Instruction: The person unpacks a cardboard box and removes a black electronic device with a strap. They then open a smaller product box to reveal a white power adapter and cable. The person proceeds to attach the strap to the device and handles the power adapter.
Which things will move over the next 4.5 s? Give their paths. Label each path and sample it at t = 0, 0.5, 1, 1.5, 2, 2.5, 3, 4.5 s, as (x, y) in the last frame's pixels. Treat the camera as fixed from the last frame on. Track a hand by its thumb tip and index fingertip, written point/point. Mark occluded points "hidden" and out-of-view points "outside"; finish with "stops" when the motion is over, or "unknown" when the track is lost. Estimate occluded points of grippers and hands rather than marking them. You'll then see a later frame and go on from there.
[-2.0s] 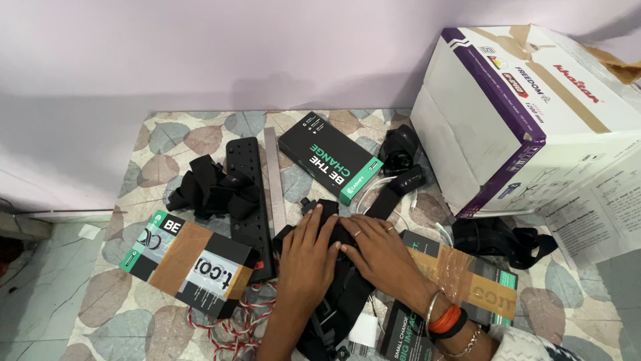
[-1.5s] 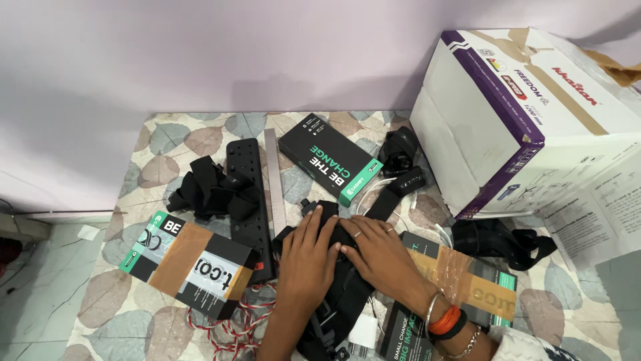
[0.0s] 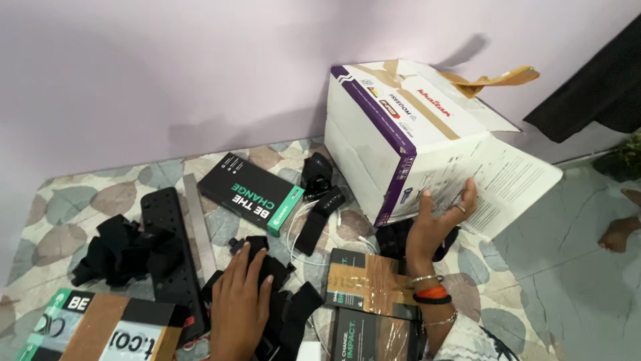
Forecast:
white and purple cardboard carton: (413, 138) (420, 135) (409, 138) (407, 131) (411, 129) (391, 141) (392, 137) (426, 140)
left hand: (266, 278)/(260, 250) (276, 272)/(268, 242) (393, 244)/(377, 203) (404, 243)/(382, 195) (393, 245)/(363, 202) (390, 240)/(373, 213) (377, 236)/(347, 209) (386, 251)/(380, 221)
right hand: (424, 194)/(472, 180) (429, 187)/(465, 174) (415, 190)/(477, 189) (474, 193)/(503, 210) (517, 197)/(509, 184) (446, 182)/(474, 168) (432, 206)/(431, 199) (445, 205)/(462, 194)

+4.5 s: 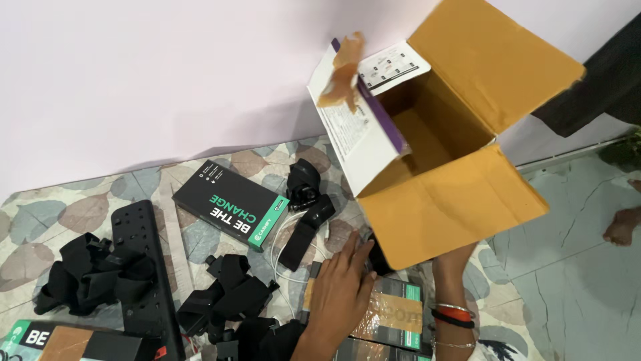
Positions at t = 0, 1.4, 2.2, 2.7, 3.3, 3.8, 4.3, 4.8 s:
white and purple cardboard carton: (421, 145) (405, 160) (394, 150) (417, 136) (434, 161) (425, 163) (418, 155) (417, 153)
black strap bundle with clamp mount: (379, 259) (344, 270) (351, 267) (352, 269) (352, 267) (352, 267) (353, 268) (334, 255)
left hand: (372, 276)/(367, 242) (325, 262)/(334, 255) (342, 257)/(346, 244) (343, 260)/(348, 249) (342, 262)/(348, 251) (342, 261)/(347, 250) (346, 262)/(351, 251) (324, 250)/(321, 238)
right hand: (441, 217)/(459, 205) (347, 255)/(338, 245) (391, 221)/(400, 185) (408, 219)/(452, 201) (427, 212)/(438, 199) (426, 211)/(437, 201) (400, 214)/(447, 180) (400, 215)/(445, 181)

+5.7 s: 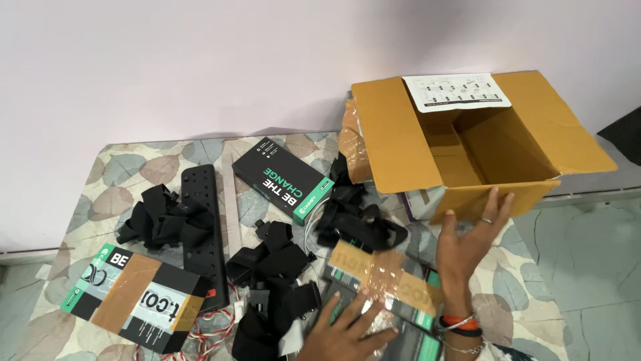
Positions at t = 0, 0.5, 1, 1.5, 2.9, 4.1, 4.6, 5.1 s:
black strap bundle with clamp mount: (363, 231) (367, 221) (372, 210) stops
black box half with brown tape: (383, 276) (381, 264) (402, 288) (405, 278) (414, 288) (384, 290) (376, 288) (444, 267)
black box half with clear tape: (373, 323) (373, 316) (343, 302) (358, 293) (354, 291) (335, 291) (336, 292) (344, 290)
left hand: (379, 359)/(389, 333) (365, 359)/(367, 316) (308, 312)/(320, 290) (323, 295)/(339, 264) (316, 300)/(327, 259) (330, 285)/(333, 264) (341, 289)/(338, 268) (343, 288)/(339, 268)
right hand: (450, 214)/(495, 188) (391, 234)/(394, 223) (411, 259)/(421, 252) (372, 272)/(390, 246) (408, 267)/(419, 225) (375, 287)/(358, 236) (358, 283)/(356, 238) (460, 241)/(444, 223)

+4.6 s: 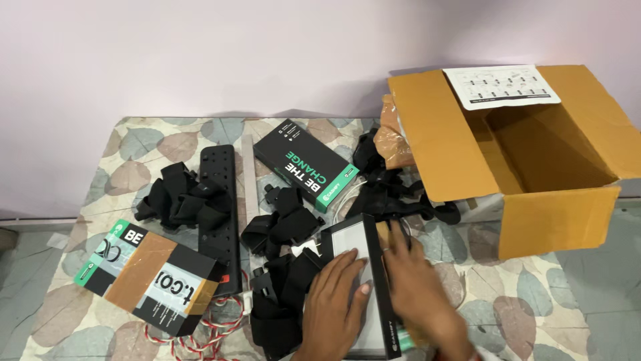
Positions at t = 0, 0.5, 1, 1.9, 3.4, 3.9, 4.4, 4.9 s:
black box half with brown tape: (401, 286) (475, 270) (383, 258) (345, 243) (353, 250) (357, 254) (398, 269) (355, 236)
black box half with clear tape: (361, 287) (369, 285) (374, 327) (374, 327) (433, 277) (462, 285) stops
left hand: (365, 283)/(361, 262) (366, 282)/(362, 262) (354, 276)/(340, 249) (344, 273)/(317, 238) (335, 272)/(317, 239) (337, 273)/(324, 241) (364, 291)/(363, 258) (343, 272)/(313, 227)
right hand: (378, 278)/(378, 232) (494, 244)/(472, 223) (408, 232)/(397, 214) (357, 251)/(359, 227) (466, 232)/(455, 206) (384, 245)/(400, 213) (412, 248)/(421, 219) (396, 234)/(396, 215)

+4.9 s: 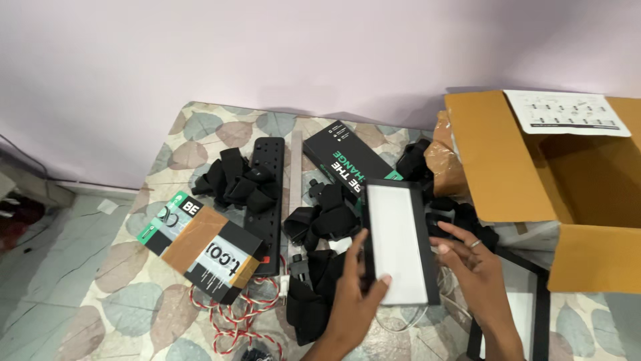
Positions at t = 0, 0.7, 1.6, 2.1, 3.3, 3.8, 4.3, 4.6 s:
black box half with brown tape: (398, 243) (344, 153) stops
black device with strap: (312, 294) (312, 294) (312, 294) (312, 294) (354, 267) (365, 259) (368, 260) (381, 257)
small white power adapter: hidden (357, 302) (376, 290) (402, 242) (402, 242) (402, 242) (402, 242) hidden
left hand: (389, 274)/(363, 227) (328, 219)/(329, 204) (313, 217)/(322, 205) (313, 217)/(322, 204) (318, 221)/(324, 213) (350, 239)/(352, 222) (344, 238)/(341, 222) (363, 257)/(360, 235)
right hand: (442, 246)/(442, 228) (418, 247)/(415, 229) (362, 311)/(353, 298) outside (342, 309)/(339, 269) (382, 279)/(387, 246) (383, 270)/(389, 238) (408, 250)/(406, 231)

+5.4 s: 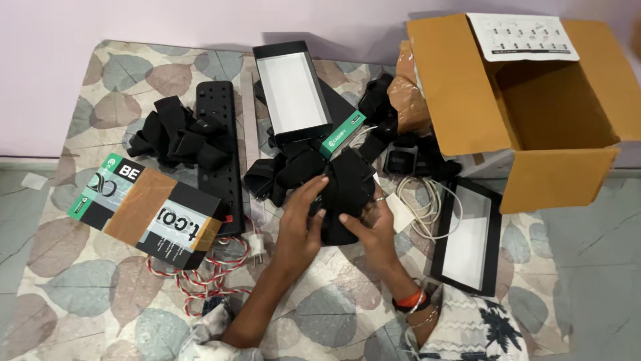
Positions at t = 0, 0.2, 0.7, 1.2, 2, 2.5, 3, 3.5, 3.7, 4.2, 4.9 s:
black device with strap: (347, 195) (350, 200) (355, 212) (353, 221) (360, 219) (360, 210) (344, 208) (356, 206) stops
left hand: (324, 212)/(324, 179) (327, 216)/(319, 174) (329, 210)/(323, 197) (325, 223)/(320, 183) (329, 219)/(341, 203) (326, 215)/(341, 202) (330, 208)/(324, 183) (334, 217)/(331, 183) (334, 216)/(330, 186) (315, 211)/(320, 189) (324, 215)/(326, 189)
right hand: (343, 218)/(359, 176) (356, 225)/(360, 181) (363, 220)/(361, 187) (351, 224)/(359, 177) (353, 226)/(358, 194) (337, 241)/(344, 205) (337, 234)/(338, 210) (353, 209)/(353, 199) (353, 212)/(352, 200) (344, 219)/(349, 198) (345, 213)/(345, 202)

